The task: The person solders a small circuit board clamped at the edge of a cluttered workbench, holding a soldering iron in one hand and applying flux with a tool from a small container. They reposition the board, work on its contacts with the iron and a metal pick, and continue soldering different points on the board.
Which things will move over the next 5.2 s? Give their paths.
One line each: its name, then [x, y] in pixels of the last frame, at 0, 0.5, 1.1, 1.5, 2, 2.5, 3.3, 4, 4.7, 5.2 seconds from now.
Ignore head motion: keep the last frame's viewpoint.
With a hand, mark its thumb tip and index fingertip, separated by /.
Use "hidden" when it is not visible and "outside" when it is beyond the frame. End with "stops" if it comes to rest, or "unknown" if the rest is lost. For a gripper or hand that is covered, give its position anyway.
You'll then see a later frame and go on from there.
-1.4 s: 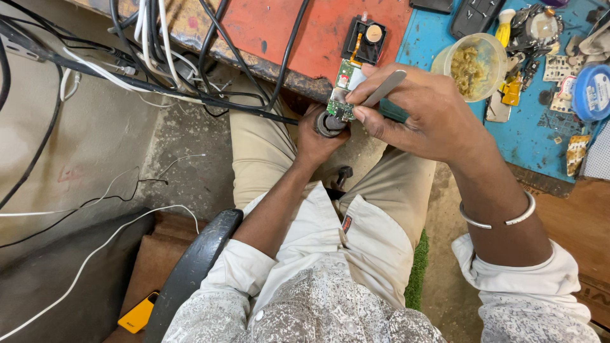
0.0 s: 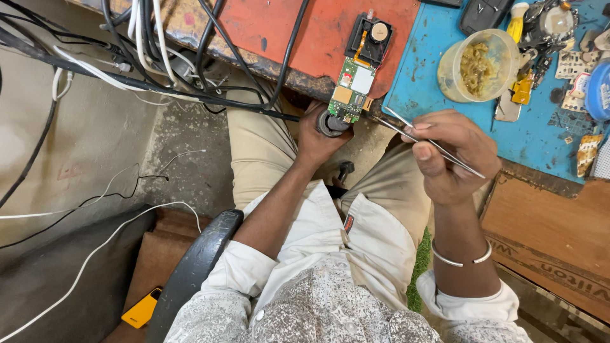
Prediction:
metal tweezers: [429, 143] [399, 153] [393, 151] [392, 152] [400, 152] [395, 150] [395, 152] [391, 151] [397, 149] [399, 149]
right hand: [421, 140]/[426, 127] [384, 144]/[396, 137] [379, 141]/[387, 136] [377, 141]/[387, 137] [382, 140]/[393, 137] [380, 139]/[388, 135] [380, 142]/[387, 140] [377, 141]/[384, 139] [381, 138]/[389, 135] [382, 139]/[389, 136]

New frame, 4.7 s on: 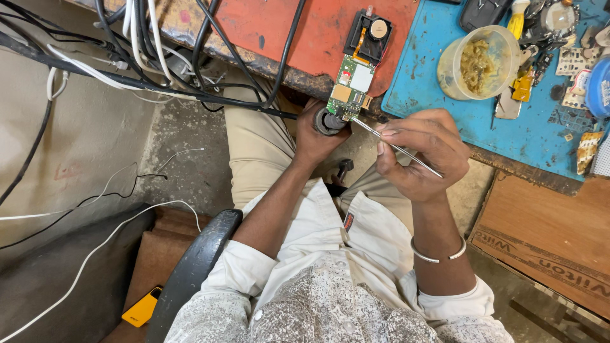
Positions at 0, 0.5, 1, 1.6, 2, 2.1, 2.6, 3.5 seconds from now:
hot air gun with metal nozzle: [328, 123] [328, 123] [257, 109] [264, 93] [265, 95] [266, 94] [266, 94] [256, 131]
metal tweezers: [397, 148] [399, 148] [402, 148] [412, 98] [416, 101] [414, 105] [406, 109] [404, 107]
left hand: [351, 127]/[342, 106] [349, 127]/[342, 107] [301, 100]/[293, 99] [327, 90]/[308, 78] [329, 91]/[310, 76] [330, 91]/[312, 75] [330, 91]/[310, 73] [295, 137]/[257, 107]
right hand: [381, 137]/[389, 133] [382, 138]/[389, 135] [386, 137]/[395, 133] [381, 99]/[390, 88] [385, 109]/[389, 99] [384, 112]/[389, 104] [380, 118]/[387, 108] [377, 117]/[383, 109]

